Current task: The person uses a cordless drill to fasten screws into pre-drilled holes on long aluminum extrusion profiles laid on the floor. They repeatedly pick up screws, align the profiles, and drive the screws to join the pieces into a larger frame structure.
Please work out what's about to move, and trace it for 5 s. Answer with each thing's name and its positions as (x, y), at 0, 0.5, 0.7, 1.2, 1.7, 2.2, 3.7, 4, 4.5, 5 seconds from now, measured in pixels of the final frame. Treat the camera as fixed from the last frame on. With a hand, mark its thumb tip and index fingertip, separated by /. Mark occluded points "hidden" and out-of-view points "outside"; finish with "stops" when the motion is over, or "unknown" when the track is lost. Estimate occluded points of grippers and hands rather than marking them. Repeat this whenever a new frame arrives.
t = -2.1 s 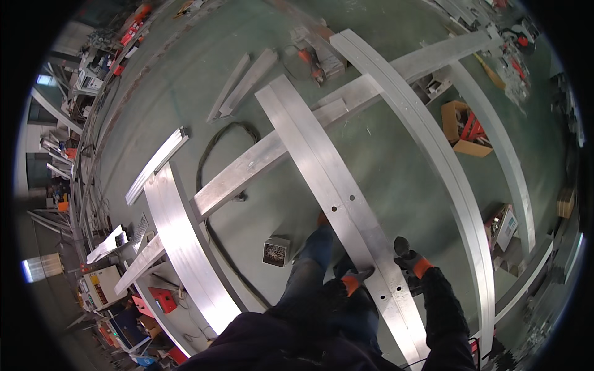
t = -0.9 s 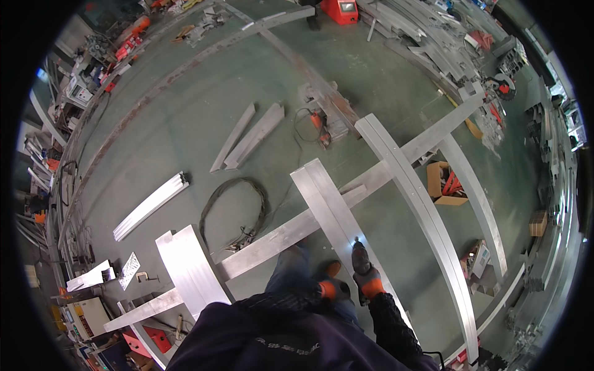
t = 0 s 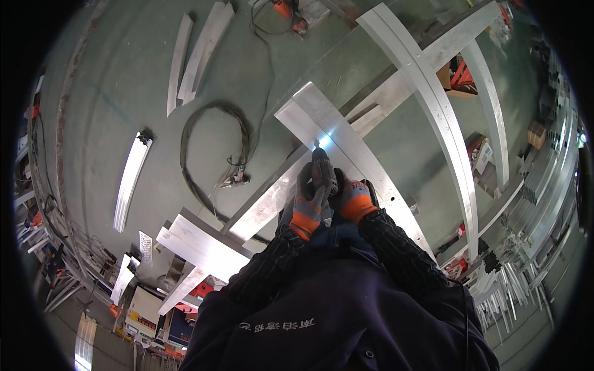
cordless drill: (322, 176) (323, 177) (323, 176) (326, 173) (327, 166) (326, 166) (330, 155) (335, 163) (329, 159) (328, 164)
left hand: (325, 185)/(312, 165) (327, 189)/(310, 167) (325, 188)/(311, 168) (332, 171)/(322, 152) (335, 164)/(330, 156) (334, 163)/(330, 156) (337, 150)/(334, 146) (341, 158)/(337, 154) (335, 153)/(332, 149) (329, 159)/(328, 153)
right hand: (326, 191)/(333, 176) (329, 195)/(334, 174) (328, 196)/(332, 174) (325, 191)/(332, 175) (328, 186)/(336, 171) (329, 185)/(338, 169) (341, 170)/(346, 160) (341, 178)/(348, 165) (343, 171)/(347, 160) (336, 178)/(344, 166)

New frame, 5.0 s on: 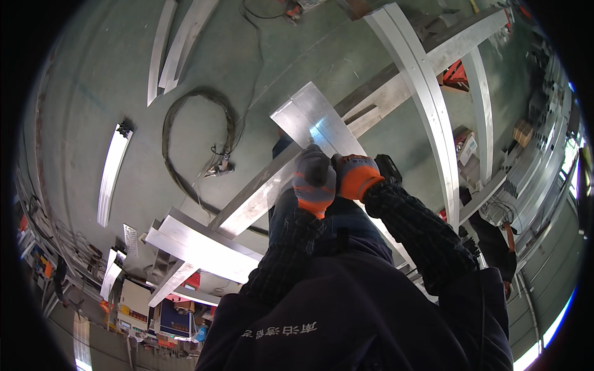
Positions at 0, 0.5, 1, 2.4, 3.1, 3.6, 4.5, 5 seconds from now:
cordless drill: (325, 168) (330, 168) (327, 165) (322, 158) (332, 171) (355, 184) (353, 173) (354, 171)
left hand: (327, 165)/(327, 160) (334, 164)/(333, 160) (330, 162)/(328, 158) (328, 160)/(323, 155) (340, 170)/(335, 165) (363, 187)/(361, 183) (362, 173)/(361, 170) (365, 169)/(362, 167)
right hand: (332, 180)/(339, 167) (337, 179)/(342, 166) (332, 181)/(340, 163) (330, 175)/(335, 162) (335, 187)/(342, 167) (344, 197)/(348, 174) (340, 185)/(347, 164) (340, 183)/(346, 165)

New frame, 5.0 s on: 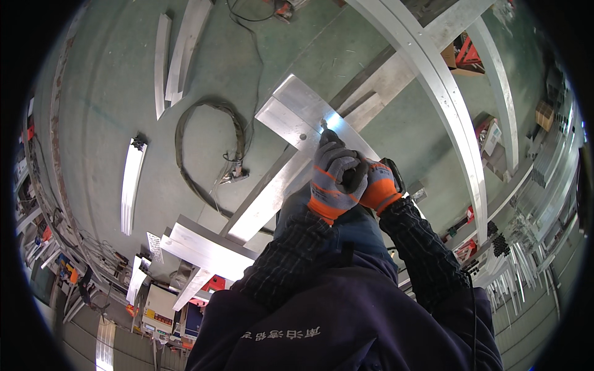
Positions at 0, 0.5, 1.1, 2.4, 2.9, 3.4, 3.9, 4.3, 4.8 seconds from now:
cordless drill: (354, 169) (342, 158) (346, 154) (352, 145) (350, 146) (349, 147) (347, 146) (347, 151) (347, 151)
left hand: (362, 166)/(356, 163) (347, 155)/(342, 148) (352, 151)/(343, 145) (354, 140)/(349, 138) (353, 139)/(347, 138) (353, 139)/(344, 136) (352, 140)/(345, 134) (350, 145)/(344, 140) (350, 146)/(344, 143)
right hand: (343, 183)/(349, 163) (339, 176)/(350, 160) (347, 176)/(355, 158) (351, 164)/(362, 150) (351, 165)/(363, 150) (350, 166)/(359, 146) (345, 170)/(356, 149) (344, 174)/(352, 141) (344, 174)/(350, 148)

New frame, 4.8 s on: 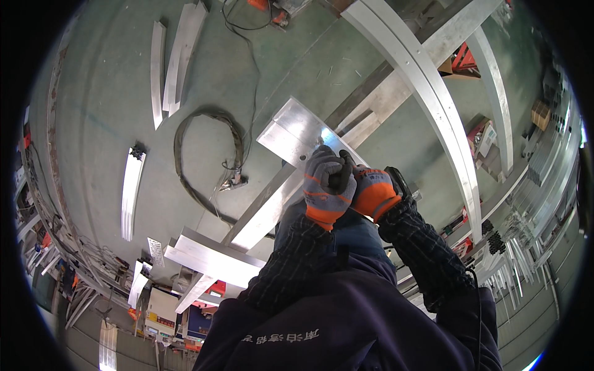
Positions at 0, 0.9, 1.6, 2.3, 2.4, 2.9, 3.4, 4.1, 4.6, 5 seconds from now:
left hand: (347, 169)/(341, 168) (348, 174)/(343, 172) (347, 167)/(339, 162) (349, 179)/(342, 176) (353, 180)/(349, 177) (352, 166)/(344, 163) (351, 164)/(343, 162) (345, 166)/(336, 164) (357, 159)/(349, 159) (351, 168)/(343, 166)
right hand: (341, 192)/(347, 166) (344, 194)/(353, 169) (343, 195)/(352, 174) (343, 194)/(348, 171) (344, 196)/(348, 171) (341, 192)/(350, 178) (347, 186)/(359, 174) (341, 183)/(353, 168) (350, 183)/(360, 169) (346, 187)/(356, 176)

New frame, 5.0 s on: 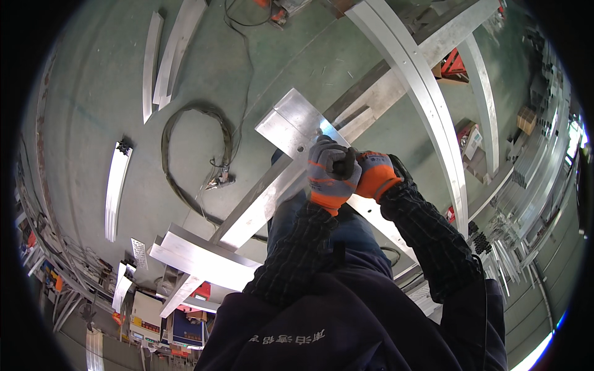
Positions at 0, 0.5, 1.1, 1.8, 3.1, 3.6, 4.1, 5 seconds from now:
cordless drill: (346, 164) (342, 150) (351, 162) (345, 156) (374, 241) (383, 255) (388, 256) (413, 272)
left hand: (351, 158)/(344, 155) (352, 146)/(344, 141) (354, 155)/(348, 154) (349, 150)/(341, 146) (387, 251)/(390, 252) (396, 252)/(397, 248) (392, 237)/(396, 234) (419, 245)/(419, 243)
right hand: (343, 179)/(353, 168) (344, 169)/(354, 154) (346, 177)/(356, 166) (342, 176)/(354, 163) (360, 247)/(366, 231) (378, 269)/(385, 249) (383, 268)/(386, 258) (410, 277)/(408, 272)

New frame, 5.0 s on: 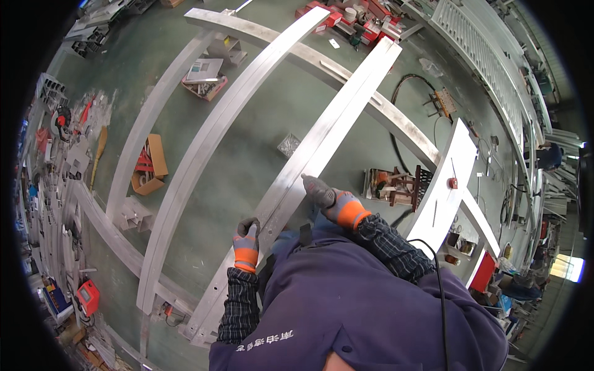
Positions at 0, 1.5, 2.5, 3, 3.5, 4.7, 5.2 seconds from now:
cordless drill: (319, 193) (362, 152) (382, 151) (323, 217) (298, 232) (291, 252) (272, 279)
left hand: (255, 225)/(255, 221) (317, 186)/(313, 186) (292, 161)/(273, 169) (278, 212)/(268, 210) (269, 221)/(261, 219) (263, 244)/(256, 236) (248, 267)/(243, 258)
right hand: (322, 207)/(325, 198) (367, 156)/(361, 150) (377, 137)/(375, 140) (327, 192)/(321, 201) (300, 207)/(290, 215) (296, 222)/(278, 233) (279, 251)/(264, 257)

